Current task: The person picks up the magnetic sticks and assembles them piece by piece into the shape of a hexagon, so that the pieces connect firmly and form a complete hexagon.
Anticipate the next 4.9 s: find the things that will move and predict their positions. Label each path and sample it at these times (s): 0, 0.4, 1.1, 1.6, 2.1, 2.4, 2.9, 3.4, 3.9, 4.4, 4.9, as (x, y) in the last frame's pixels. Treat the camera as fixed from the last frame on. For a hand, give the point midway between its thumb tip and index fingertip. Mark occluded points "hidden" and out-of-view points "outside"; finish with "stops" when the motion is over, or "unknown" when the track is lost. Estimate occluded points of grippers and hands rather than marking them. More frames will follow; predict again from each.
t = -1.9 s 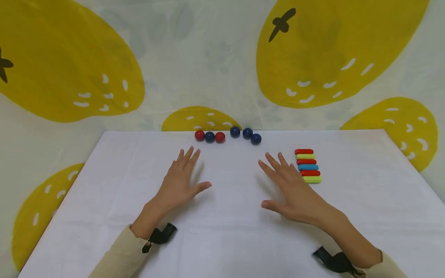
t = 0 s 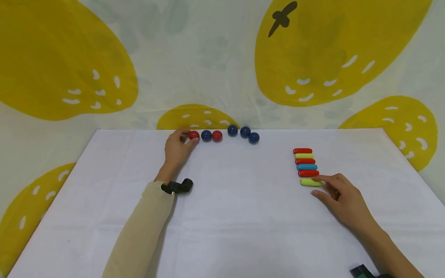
red magnetic ball: (194, 135) (192, 141) (212, 162) (218, 174) (222, 183) (221, 184) (223, 187) (222, 189) (218, 192) (210, 190) (209, 190)
yellow magnetic stick: (311, 182) (313, 187) (296, 180) (274, 176) (255, 176) (244, 182) (241, 187) (240, 185) (232, 182) (225, 180) (225, 181)
left hand: (198, 135) (195, 140) (216, 161) (225, 175) (229, 184) (230, 185) (232, 187) (232, 188) (232, 188) (229, 183) (229, 183)
right hand: (319, 188) (320, 191) (303, 184) (280, 179) (261, 179) (249, 184) (246, 188) (246, 185) (239, 179) (245, 163) (265, 134)

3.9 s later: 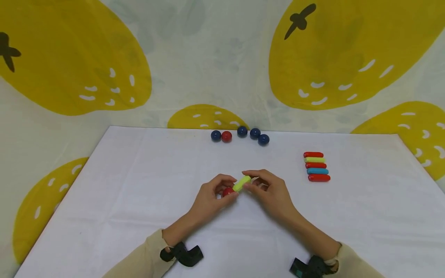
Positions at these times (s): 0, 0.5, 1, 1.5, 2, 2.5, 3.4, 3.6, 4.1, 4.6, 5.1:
red magnetic ball: (228, 193) (220, 190) (219, 190) (220, 191) (220, 191) (220, 191) (215, 187) stops
yellow magnetic stick: (242, 183) (234, 181) (234, 182) (235, 183) (235, 183) (235, 183) (229, 178) stops
dark blue magnetic ball: (264, 140) (264, 140) (264, 140) (264, 140) (264, 143) (263, 145) (249, 153) (245, 157) (240, 165) stops
left hand: (242, 189) (238, 185) (238, 184) (240, 185) (240, 185) (239, 185) (235, 180) stops
right hand: (248, 181) (255, 165) (276, 136) (268, 137) (268, 141) (266, 142) (251, 153) (248, 157) (244, 164) stops

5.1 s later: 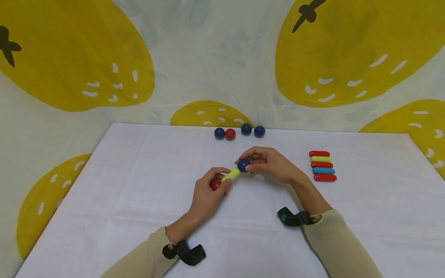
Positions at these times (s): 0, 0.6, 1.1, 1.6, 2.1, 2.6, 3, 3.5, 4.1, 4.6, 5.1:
red magnetic ball: (216, 185) (216, 184) (217, 189) (219, 207) (222, 209) (226, 213) stops
yellow magnetic stick: (231, 175) (232, 176) (233, 179) (225, 190) (224, 192) (227, 195) stops
dark blue magnetic ball: (243, 165) (244, 167) (242, 169) (231, 173) (226, 172) (228, 176) stops
red magnetic stick: (325, 178) (325, 178) (325, 178) (325, 178) (325, 178) (325, 178) (325, 178) (326, 177) (324, 182) (326, 178) (298, 169)
right hand: (248, 164) (248, 167) (246, 169) (237, 170) (238, 169) (305, 169) (340, 175) (338, 180) (334, 185) (335, 181) (308, 173)

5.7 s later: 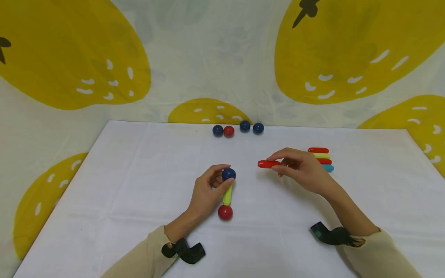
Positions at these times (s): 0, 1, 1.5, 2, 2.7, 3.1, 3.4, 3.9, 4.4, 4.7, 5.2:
red magnetic ball: (225, 212) (225, 212) (227, 213) (236, 211) (246, 209) (251, 212) (251, 215) (250, 218) stops
yellow magnetic stick: (228, 195) (228, 195) (228, 195) (231, 193) (237, 193) (239, 197) (238, 200) (237, 203) stops
dark blue magnetic ball: (229, 175) (229, 175) (229, 175) (227, 174) (228, 177) (229, 182) (228, 187) (227, 189) stops
red magnetic stick: (269, 164) (247, 168) (244, 168) (241, 163) (236, 161) (233, 167) (231, 170) stops
right hand: (277, 166) (254, 168) (251, 168) (246, 161) (241, 155) (239, 158) (235, 162) (239, 159) (263, 128) (261, 127) (261, 131)

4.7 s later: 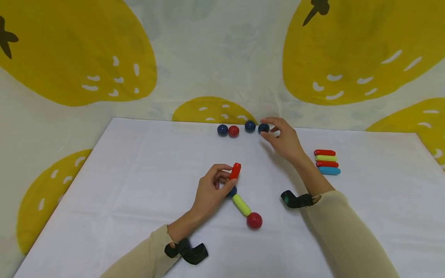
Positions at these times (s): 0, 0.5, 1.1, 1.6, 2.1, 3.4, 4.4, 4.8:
dark blue magnetic ball: (232, 191) (232, 191) (232, 190) (232, 190) (232, 190) (232, 190) (230, 192) (226, 201)
red magnetic stick: (235, 172) (236, 173) (236, 171) (236, 170) (236, 171) (237, 171) (234, 173) (228, 183)
dark blue magnetic ball: (264, 129) (264, 131) (264, 136) (254, 145) (247, 149) (242, 155) (238, 157) (229, 164)
left hand: (239, 176) (239, 177) (240, 176) (239, 175) (239, 175) (240, 175) (237, 172) (231, 166)
right hand: (267, 127) (267, 132) (266, 135) (257, 145) (251, 149) (245, 156) (241, 157) (236, 163)

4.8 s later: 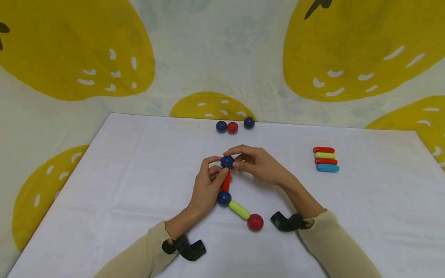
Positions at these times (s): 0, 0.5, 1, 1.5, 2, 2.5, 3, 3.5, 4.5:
red magnetic stick: (324, 150) (324, 150) (324, 150) (324, 150) (324, 150) (323, 150) (324, 148) (325, 144) (290, 136)
right hand: (234, 161) (242, 154) (297, 142) (333, 136) (334, 145) (330, 147) (330, 145) (333, 140) (297, 134)

